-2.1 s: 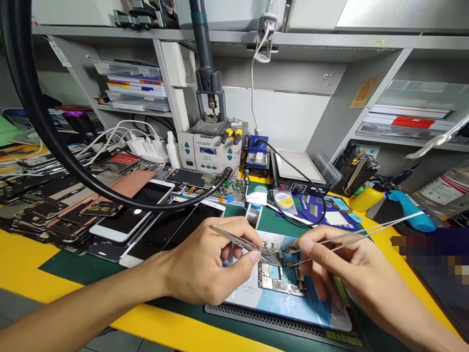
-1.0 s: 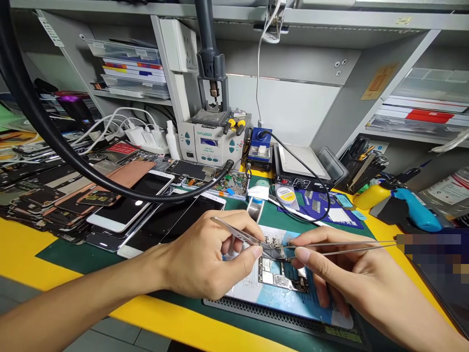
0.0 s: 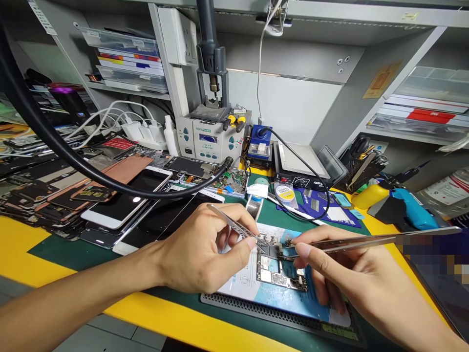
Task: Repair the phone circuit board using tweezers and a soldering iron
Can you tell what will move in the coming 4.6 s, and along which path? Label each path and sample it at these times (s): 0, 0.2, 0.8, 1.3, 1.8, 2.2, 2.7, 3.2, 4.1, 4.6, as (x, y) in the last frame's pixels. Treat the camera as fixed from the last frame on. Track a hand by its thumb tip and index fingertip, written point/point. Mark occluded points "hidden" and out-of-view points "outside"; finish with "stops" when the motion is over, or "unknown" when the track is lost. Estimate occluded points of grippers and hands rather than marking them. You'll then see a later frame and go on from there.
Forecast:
left hand: (249, 242)/(253, 241) (249, 241)/(255, 239) (250, 241)/(254, 241) (251, 241)/(255, 241) (250, 243)/(256, 241) (252, 245)/(256, 242) (257, 237)/(256, 243) (259, 229)/(253, 245) (259, 224)/(251, 245) (261, 230)/(251, 247)

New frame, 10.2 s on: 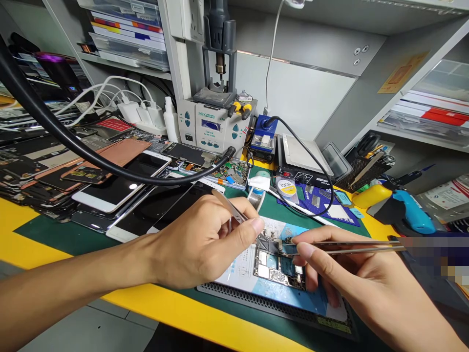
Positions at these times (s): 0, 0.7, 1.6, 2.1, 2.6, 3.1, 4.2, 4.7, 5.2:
long metal tweezers: (374, 247) (373, 247) (373, 250) (372, 251) (370, 250) (360, 252) (359, 250) (366, 250) (366, 253)
right hand: (295, 244)/(292, 258) (295, 245)/(290, 260) (297, 240)/(294, 263) (298, 245)/(292, 262) (294, 243)/(289, 261) (298, 241)/(290, 260) (297, 240)/(285, 259) (304, 237)/(299, 260) (309, 242)/(312, 268)

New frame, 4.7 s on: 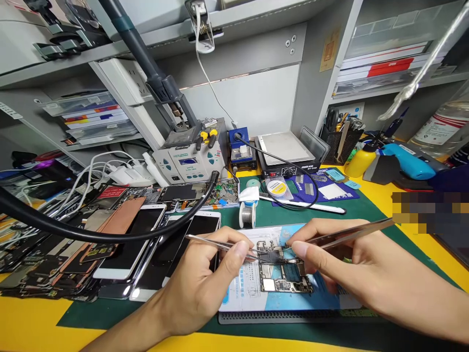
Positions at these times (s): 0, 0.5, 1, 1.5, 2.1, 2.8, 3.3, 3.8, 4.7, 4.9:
long metal tweezers: (344, 236) (344, 239) (350, 241) (352, 241) (348, 241) (344, 238) (343, 239) (334, 234) (338, 239) (338, 238)
right hand: (286, 244)/(296, 264) (292, 247)/(307, 269) (293, 245)/(307, 272) (295, 248)/(309, 274) (294, 248)/(306, 270) (291, 245)/(298, 261) (292, 244)/(302, 263) (292, 241)/(307, 263) (294, 242)/(308, 265) (291, 244)/(306, 269)

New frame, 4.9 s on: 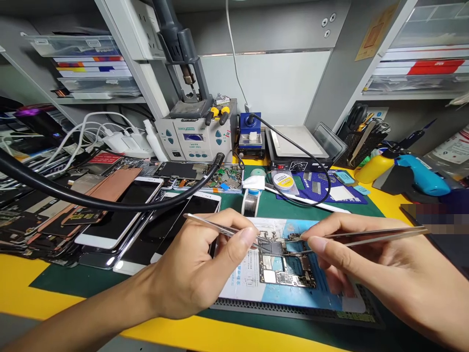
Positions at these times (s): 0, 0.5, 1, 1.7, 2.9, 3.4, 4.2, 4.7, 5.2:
short metal tweezers: (223, 230) (223, 228) (225, 229) (226, 229) (226, 230) (226, 230) (232, 231) (231, 235) (229, 235)
long metal tweezers: (361, 238) (366, 237) (372, 236) (366, 233) (365, 233) (370, 223) (366, 231) (361, 242) (365, 249)
right hand: (306, 237)/(313, 266) (303, 235)/(313, 261) (307, 240)/(311, 256) (310, 238)/(319, 261) (305, 242)/(315, 263) (305, 240)/(306, 249) (304, 253)/(305, 242) (307, 254)/(306, 244) (311, 257)/(308, 249)

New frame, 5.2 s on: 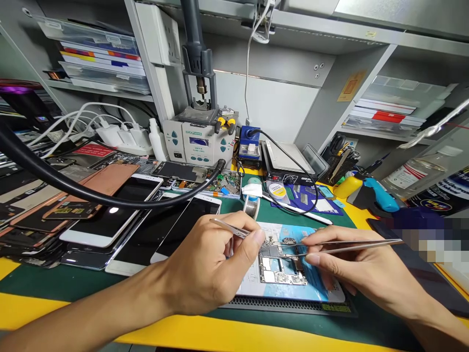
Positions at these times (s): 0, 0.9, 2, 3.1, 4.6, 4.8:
short metal tweezers: (240, 234) (235, 228) (243, 239) (247, 243) stops
long metal tweezers: (347, 247) (352, 248) (356, 255) (354, 259) (347, 254) (345, 251)
left hand: (259, 234)/(261, 250) (256, 232)/(260, 244) (260, 241)/(262, 260) (263, 245)/(265, 265) (262, 244)/(261, 265) (262, 243)/(261, 264)
right hand: (305, 255)/(301, 250) (305, 250)/(306, 251) (306, 254)/(306, 261) (306, 254)/(309, 267) (306, 249)/(308, 260) (306, 247)/(307, 255)

